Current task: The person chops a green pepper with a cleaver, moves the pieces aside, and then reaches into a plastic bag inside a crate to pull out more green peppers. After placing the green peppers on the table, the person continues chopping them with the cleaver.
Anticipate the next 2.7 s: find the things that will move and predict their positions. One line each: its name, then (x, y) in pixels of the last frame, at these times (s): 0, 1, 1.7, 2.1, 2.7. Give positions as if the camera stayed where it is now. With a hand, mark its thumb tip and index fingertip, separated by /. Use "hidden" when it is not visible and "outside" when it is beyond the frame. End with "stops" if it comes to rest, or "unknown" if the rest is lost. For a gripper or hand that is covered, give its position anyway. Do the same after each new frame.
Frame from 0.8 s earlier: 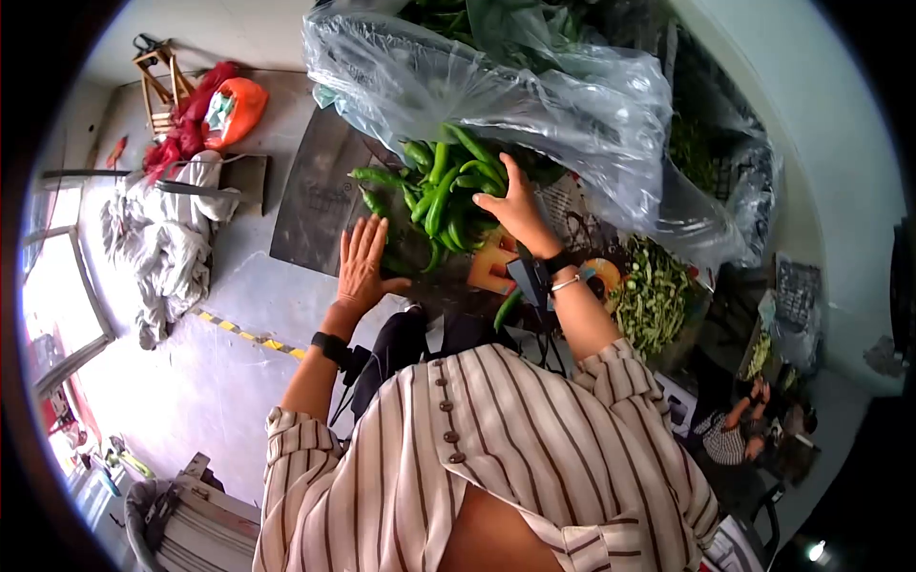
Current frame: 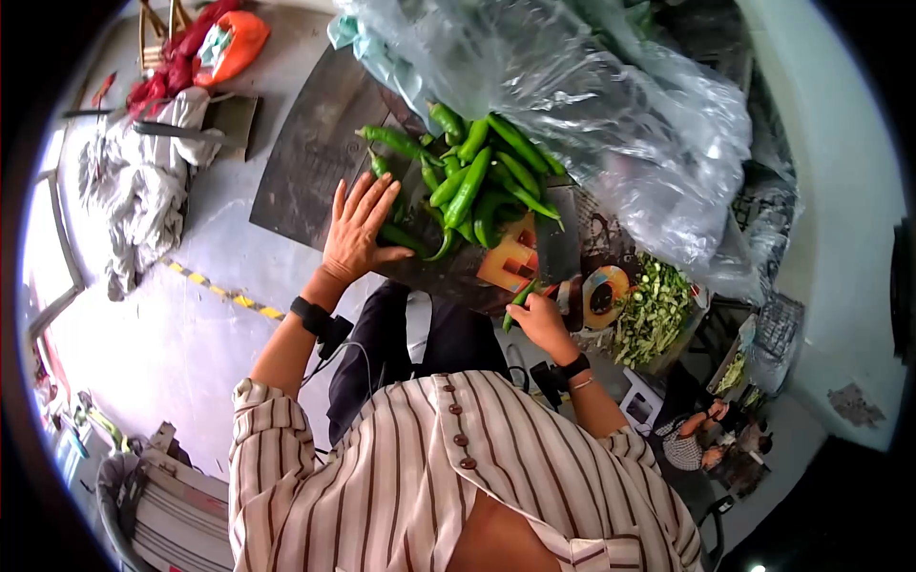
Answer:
small green pepper: (520, 302) (517, 299) (522, 314) (522, 326) (521, 324)
left hand: (411, 249)/(397, 178) (409, 247)/(385, 181) (423, 227)/(396, 195) (412, 219)/(376, 187) (409, 225)/(372, 195)

